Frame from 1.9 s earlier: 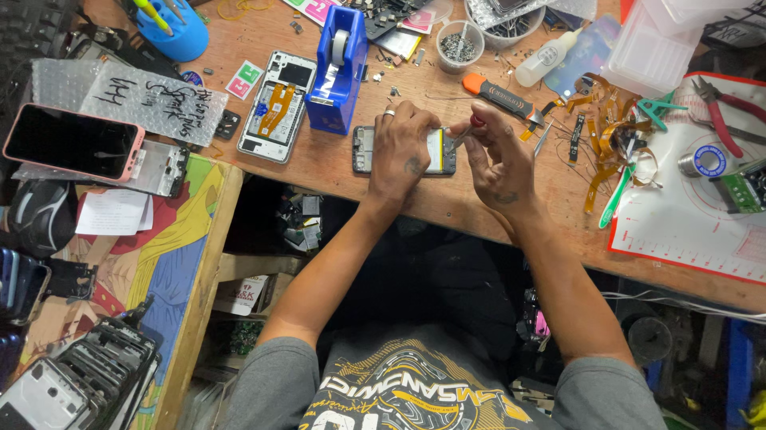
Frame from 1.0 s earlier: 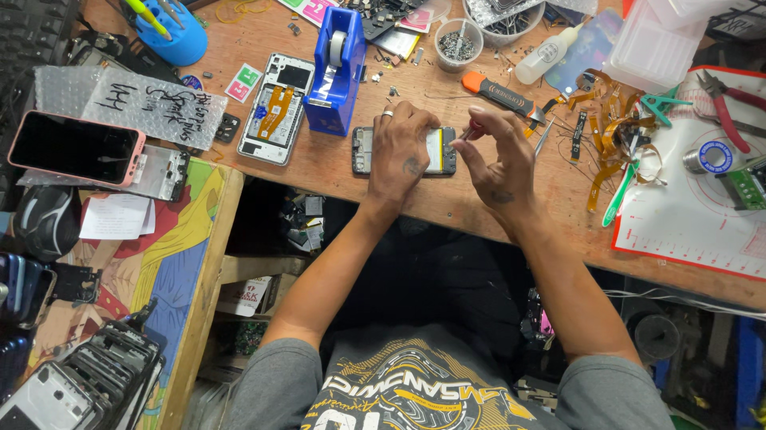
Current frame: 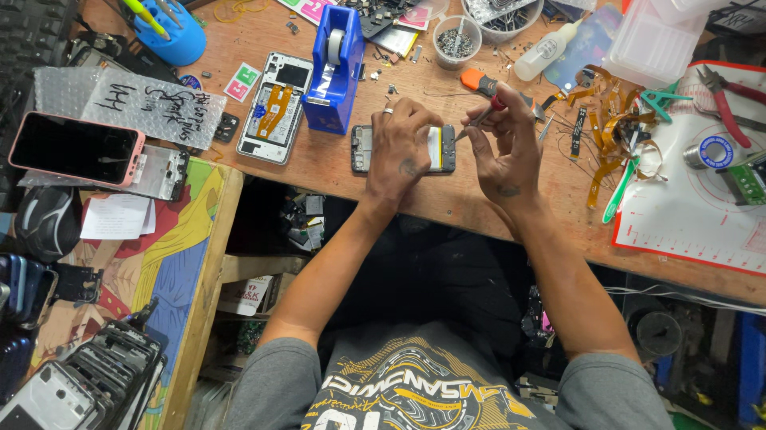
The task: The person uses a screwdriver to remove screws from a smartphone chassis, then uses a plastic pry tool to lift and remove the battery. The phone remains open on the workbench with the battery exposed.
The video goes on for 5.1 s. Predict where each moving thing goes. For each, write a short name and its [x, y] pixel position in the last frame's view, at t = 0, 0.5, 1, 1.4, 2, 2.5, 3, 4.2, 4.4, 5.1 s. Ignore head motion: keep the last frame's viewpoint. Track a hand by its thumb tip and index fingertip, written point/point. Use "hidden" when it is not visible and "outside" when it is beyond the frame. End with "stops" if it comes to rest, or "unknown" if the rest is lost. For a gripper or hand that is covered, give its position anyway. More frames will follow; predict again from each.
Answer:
red-capped precision screwdriver: [479, 119] [484, 116] [488, 115] [489, 118] [491, 118] [493, 116] [499, 115] [461, 135] stops
left hand: [430, 128]/[440, 127] [449, 160]/[447, 154] [450, 152]/[445, 147] [452, 155]/[443, 147] [453, 159]/[445, 154] [450, 145]/[440, 142] [441, 31]/[440, 32] [436, 120]/[437, 119] stops
right hand: [467, 130]/[498, 87] [477, 124]/[512, 83] [480, 123]/[519, 81] [482, 123]/[521, 83] [482, 123]/[522, 82] [484, 119]/[525, 78] [490, 118]/[535, 78] [445, 145]/[463, 107] [450, 146]/[460, 111] [453, 141]/[469, 112]

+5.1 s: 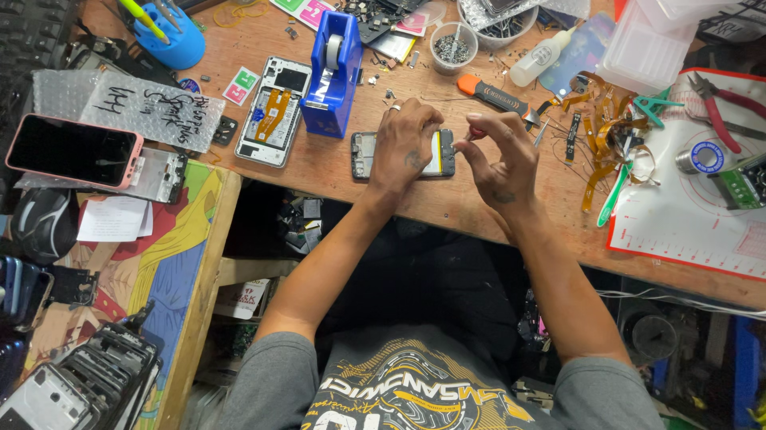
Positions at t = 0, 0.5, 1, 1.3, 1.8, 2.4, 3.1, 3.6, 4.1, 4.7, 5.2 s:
red-capped precision screwdriver: [466, 139] [469, 136] [468, 137] [471, 136] [467, 139] [472, 135] [482, 126] [496, 124] stops
left hand: [438, 123]/[439, 120] [439, 123]/[441, 120] [438, 126]/[440, 122] [440, 125]/[441, 121] [438, 124]/[439, 121] [438, 123]/[439, 120] [451, 154]/[452, 147] [452, 161]/[453, 158] [457, 155]/[453, 153] [459, 158]/[453, 153] [454, 162]/[450, 159]
right hand: [454, 143]/[470, 114] [466, 139]/[476, 110] [459, 147]/[473, 116] [468, 137]/[478, 105] [458, 150]/[474, 121] [464, 137]/[481, 104] [477, 130]/[509, 92] [490, 125]/[527, 90] [493, 122]/[532, 87] [493, 121]/[531, 86] [490, 122]/[524, 86]

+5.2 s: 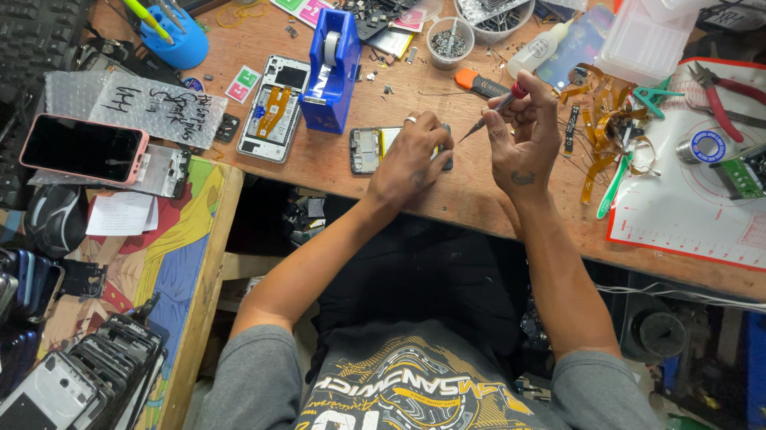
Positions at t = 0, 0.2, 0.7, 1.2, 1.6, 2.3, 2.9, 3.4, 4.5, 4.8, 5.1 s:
left hand: [451, 155]/[447, 152] [452, 152]/[445, 153] [445, 157]/[453, 144] [439, 155]/[446, 139] [439, 154]/[442, 140] [451, 146]/[444, 143] [443, 143]/[443, 140] [445, 155]/[443, 149] [438, 134]/[437, 132] [437, 135]/[441, 135] [444, 158]/[440, 151]

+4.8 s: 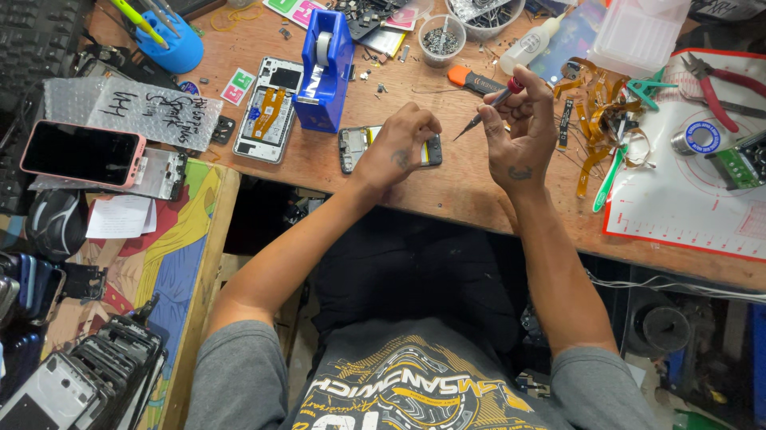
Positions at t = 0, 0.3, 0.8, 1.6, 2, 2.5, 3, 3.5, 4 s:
red-capped precision screwdriver: [485, 111] [486, 112] [486, 113] [472, 114] [467, 117] [464, 121] [448, 127] [457, 127] [459, 121]
left hand: [430, 132]/[435, 132] [437, 155]/[434, 148] [439, 83]/[427, 86] [413, 123]/[417, 119] [419, 131]/[422, 127] stops
right hand: [481, 108]/[515, 70] [481, 108]/[515, 71] [482, 111]/[516, 74] [468, 116]/[494, 78] [460, 118]/[482, 82] [457, 119]/[480, 87] [434, 129]/[446, 92] [448, 125]/[457, 98] [457, 124]/[469, 91]

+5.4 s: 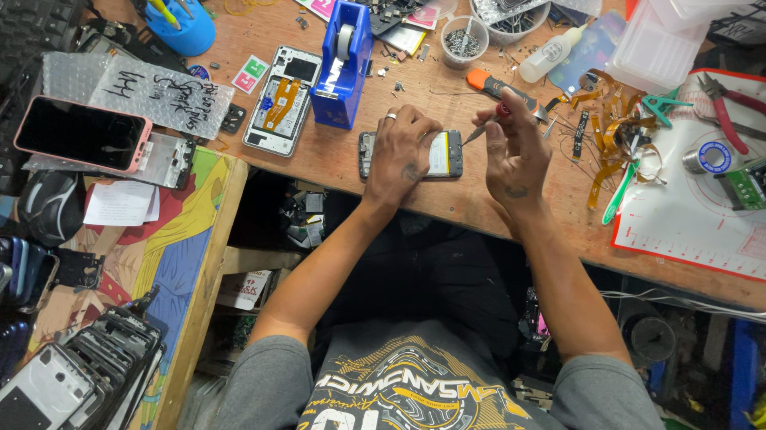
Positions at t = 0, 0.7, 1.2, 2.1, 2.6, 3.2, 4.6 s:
red-capped precision screwdriver: [485, 124] [487, 124] [512, 115] stops
left hand: [438, 134]/[440, 130] [439, 136]/[440, 130] [458, 149]/[457, 141] [462, 146]/[457, 148] [450, 148]/[458, 143] [447, 151]/[458, 137] [443, 153]/[458, 140]
right hand: [487, 129]/[504, 96] [473, 130]/[506, 88] [501, 118]/[553, 85] [504, 117]/[557, 84] [503, 117]/[557, 80] stops

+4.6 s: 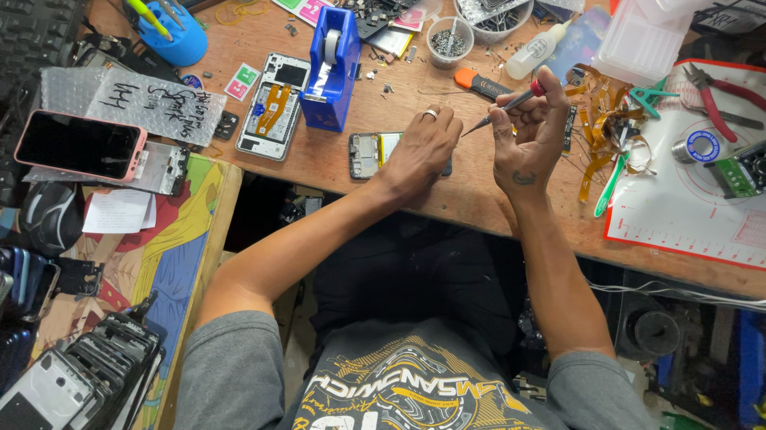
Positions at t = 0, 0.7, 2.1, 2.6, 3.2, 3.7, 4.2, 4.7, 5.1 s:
right hand: [492, 110]/[542, 72] [493, 111]/[544, 72] [488, 112]/[532, 72] [485, 112]/[530, 74] [485, 112]/[529, 73] [480, 114]/[522, 78] stops

